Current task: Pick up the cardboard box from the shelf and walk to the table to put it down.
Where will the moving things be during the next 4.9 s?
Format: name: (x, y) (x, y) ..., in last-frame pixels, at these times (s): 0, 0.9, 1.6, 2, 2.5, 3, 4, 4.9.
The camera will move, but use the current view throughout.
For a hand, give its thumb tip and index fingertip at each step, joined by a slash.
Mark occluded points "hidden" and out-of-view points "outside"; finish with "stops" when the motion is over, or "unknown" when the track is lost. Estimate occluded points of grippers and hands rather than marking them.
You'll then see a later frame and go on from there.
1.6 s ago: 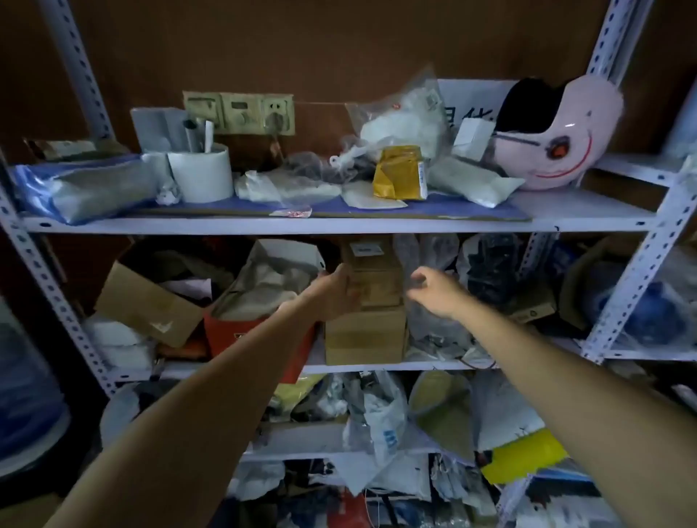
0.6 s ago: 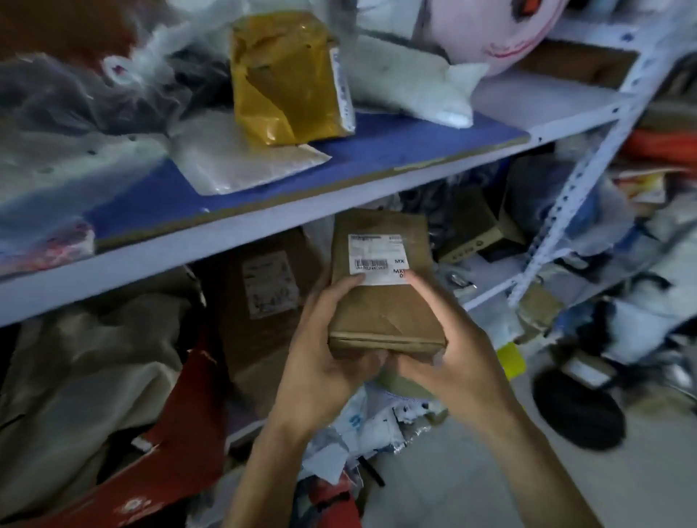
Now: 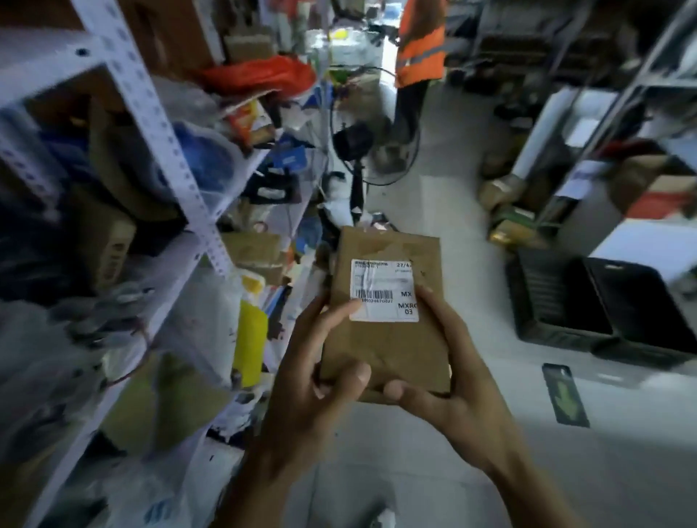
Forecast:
small taped cardboard box with white label: (387, 314) (659, 203) outside outside outside outside outside outside
left hand: (365, 358)/(365, 299) (614, 234)/(641, 197) outside outside outside outside outside outside
right hand: (384, 392)/(417, 287) (626, 242)/(693, 210) outside outside outside outside outside outside

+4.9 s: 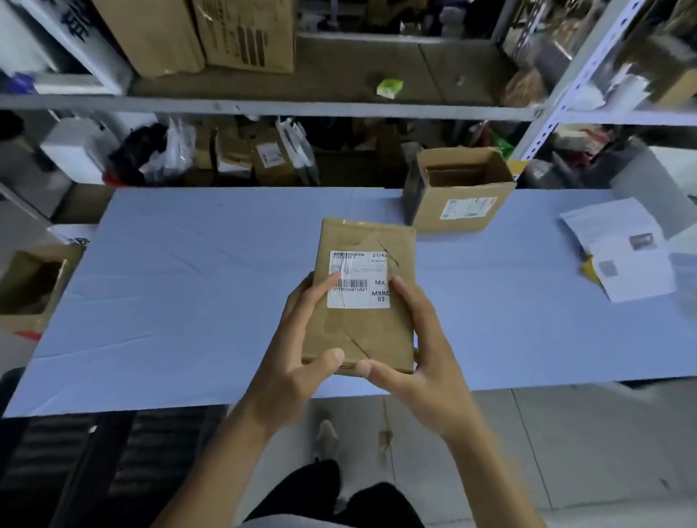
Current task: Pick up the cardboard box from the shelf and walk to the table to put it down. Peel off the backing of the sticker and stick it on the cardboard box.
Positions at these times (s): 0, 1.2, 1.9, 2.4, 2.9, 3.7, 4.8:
small taped cardboard box with white label: (362, 296) (395, 414) (366, 345) (354, 327) (335, 305) (331, 298) (331, 298)
left hand: (335, 352)/(346, 278) (390, 456)/(375, 406) (360, 363)/(353, 327) (376, 363)/(354, 336) (316, 329)/(312, 301) (401, 313)/(383, 288) (405, 292)/(397, 273)
right hand: (357, 362)/(392, 276) (405, 465)/(412, 390) (370, 373)/(376, 325) (353, 361)/(362, 312) (352, 320)/(356, 289) (417, 298)/(423, 284) (414, 284)/(418, 279)

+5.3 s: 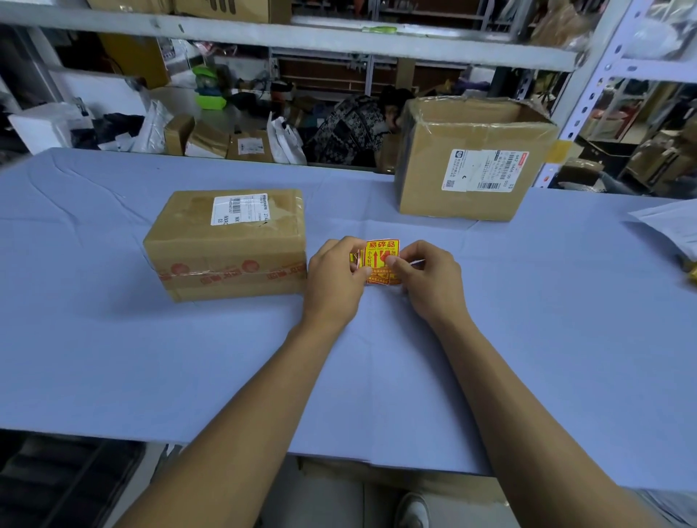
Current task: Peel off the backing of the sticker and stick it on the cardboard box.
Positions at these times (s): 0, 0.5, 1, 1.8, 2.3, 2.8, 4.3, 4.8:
yellow and red fragile sticker: (381, 259) (346, 288) (237, 325) (252, 341) (256, 344) (256, 348) (258, 352) (253, 358)
left hand: (366, 267)/(364, 245) (352, 290)/(345, 289) (242, 326)/(221, 304) (245, 333)/(252, 325) (246, 336)/(256, 326) (243, 334)/(254, 325) (247, 331)/(257, 331) (243, 333)/(253, 341)
right hand: (391, 254)/(400, 267) (358, 292)/(363, 305) (259, 327)/(254, 340) (265, 330)/(250, 341) (269, 332)/(251, 346) (266, 332)/(251, 343) (263, 335)/(252, 345) (255, 341)/(244, 354)

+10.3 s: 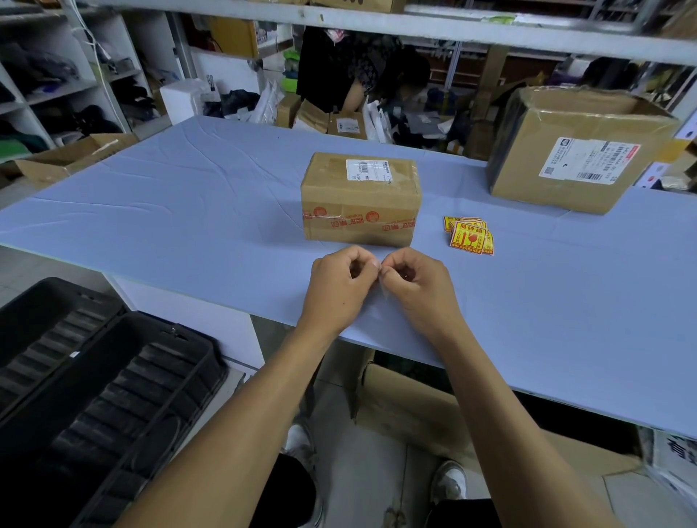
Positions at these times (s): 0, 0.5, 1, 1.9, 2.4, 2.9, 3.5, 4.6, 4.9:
yellow and red fragile sticker: (380, 275) (381, 270) (379, 270) (381, 262) (387, 262) (377, 261) (386, 262) (393, 245) (395, 226)
white sticker backing paper: hidden hidden (391, 270) (443, 271) (439, 278) (434, 285) stops
left hand: (373, 260)/(379, 270) (373, 261)/(377, 270) (359, 257)/(366, 264) (355, 250)/(360, 261) (361, 256)/(364, 271) (360, 261)/(364, 272) (362, 248)/(367, 248) (379, 245)/(371, 225) (384, 214)/(381, 216)
right hand: (385, 270)/(381, 279) (385, 269)/(382, 278) (403, 273)/(399, 280) (458, 276)/(450, 283) (401, 278)/(404, 280) (374, 280)/(377, 274) (402, 251)/(396, 263) (409, 234)/(407, 242) (408, 215)/(412, 224)

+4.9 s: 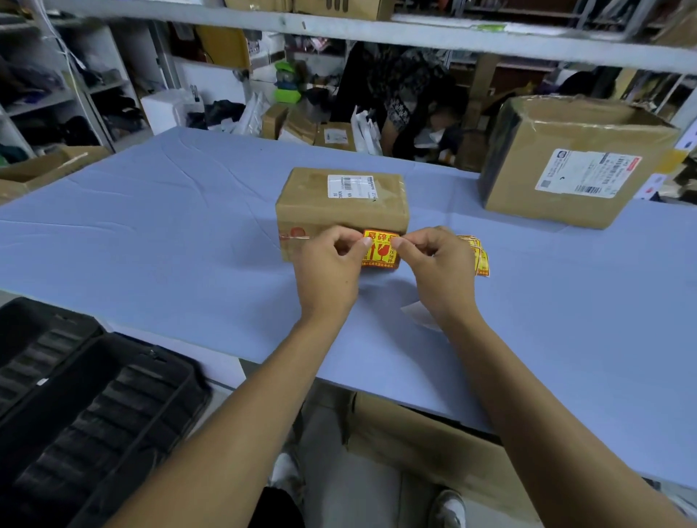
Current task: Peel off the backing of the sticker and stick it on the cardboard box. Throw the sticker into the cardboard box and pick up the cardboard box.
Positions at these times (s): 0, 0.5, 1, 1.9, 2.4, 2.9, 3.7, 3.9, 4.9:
small taped cardboard box with white label: (342, 209) (342, 209) (342, 209) (345, 215) (346, 215) (348, 215) (350, 214) (349, 214) (344, 225)
yellow and red fragile sticker: (380, 249) (384, 242) (385, 240) (386, 239) (386, 240) (386, 237) (386, 238) (386, 238) (388, 243)
white sticker backing paper: (420, 316) (420, 316) (420, 316) (420, 316) (420, 316) (420, 316) (420, 316) (420, 316) (437, 339)
left hand: (368, 235)/(365, 238) (374, 231)/(349, 236) (376, 226)/(353, 234) (390, 224)/(344, 198) (383, 224)/(342, 196) (386, 252)/(339, 195) (378, 224)/(343, 197) (378, 226)/(341, 197) (428, 336)/(431, 330)
right hand: (395, 236)/(399, 248) (396, 225)/(404, 236) (398, 224)/(405, 238) (395, 223)/(397, 205) (391, 240)/(399, 203) (384, 256)/(396, 205) (392, 238)/(398, 207) (386, 240)/(397, 208) (446, 335)/(440, 335)

